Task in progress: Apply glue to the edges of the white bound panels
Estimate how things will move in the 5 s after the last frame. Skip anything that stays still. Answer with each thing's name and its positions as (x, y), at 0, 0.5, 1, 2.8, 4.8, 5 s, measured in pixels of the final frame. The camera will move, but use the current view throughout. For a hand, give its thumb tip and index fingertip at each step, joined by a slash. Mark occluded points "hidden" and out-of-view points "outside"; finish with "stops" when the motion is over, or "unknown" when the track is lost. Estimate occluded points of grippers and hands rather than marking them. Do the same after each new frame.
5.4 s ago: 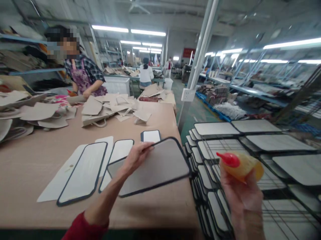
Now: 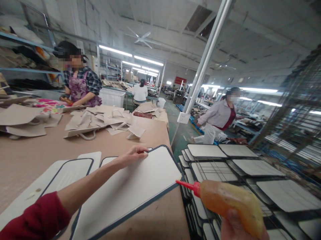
glue squeeze bottle with red nozzle: (230, 202) (220, 196) (213, 196) (212, 214) (216, 215) (216, 214)
white panel with dark binding: hidden (131, 193) (132, 195) (147, 184) (151, 158) (152, 158)
right hand: (225, 204)/(240, 201) (220, 199)/(231, 194) (214, 198)/(222, 193) (209, 218)/(214, 197) (210, 220)/(237, 219) (206, 216)/(226, 209)

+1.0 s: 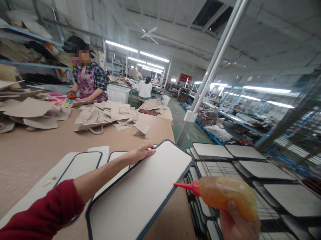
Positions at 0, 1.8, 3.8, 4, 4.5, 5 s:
glue squeeze bottle with red nozzle: (225, 195) (224, 212) (228, 214) (227, 212) (215, 207) (195, 203)
white panel with dark binding: (143, 189) (156, 179) (158, 154) (160, 155) (162, 154) hidden
left hand: (160, 152)/(155, 151) (161, 144)/(161, 145) (147, 133)/(148, 134) stops
right hand: (227, 197)/(234, 192) (222, 216)/(226, 196) (221, 218)/(250, 219) (217, 213)/(238, 208) (211, 210)/(230, 212) (197, 208)/(209, 201)

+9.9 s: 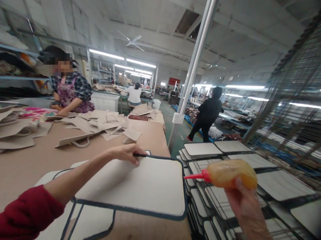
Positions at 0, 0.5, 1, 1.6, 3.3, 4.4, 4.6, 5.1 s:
glue squeeze bottle with red nozzle: (230, 174) (235, 182) (240, 188) (244, 196) (230, 191) (217, 191) (216, 192) (214, 196)
white panel with dark binding: (136, 185) (136, 190) (140, 189) (136, 184) hidden (144, 189) (144, 188) (148, 183)
right hand: (234, 173)/(236, 164) (240, 184)/(238, 173) (245, 190)/(240, 173) (244, 199)/(252, 188) (230, 192)/(244, 188) (216, 192)/(231, 186) (214, 194)/(227, 188) (210, 198)/(222, 188)

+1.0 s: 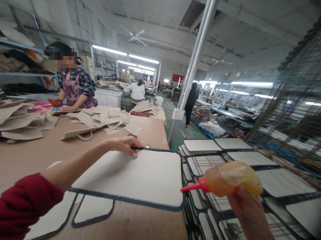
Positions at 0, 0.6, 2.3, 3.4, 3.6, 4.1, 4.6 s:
glue squeeze bottle with red nozzle: (231, 179) (234, 187) (222, 182) (208, 182) (208, 182) (206, 186) (201, 187)
white panel with dark binding: (135, 177) (132, 172) hidden (140, 178) (140, 177) (144, 172) (148, 163)
right hand: (235, 181)/(233, 166) (234, 189)/(243, 180) (220, 183)/(236, 179) (207, 182)/(223, 177) (205, 184)/(219, 179) (202, 188)/(214, 179) (197, 191)/(210, 179)

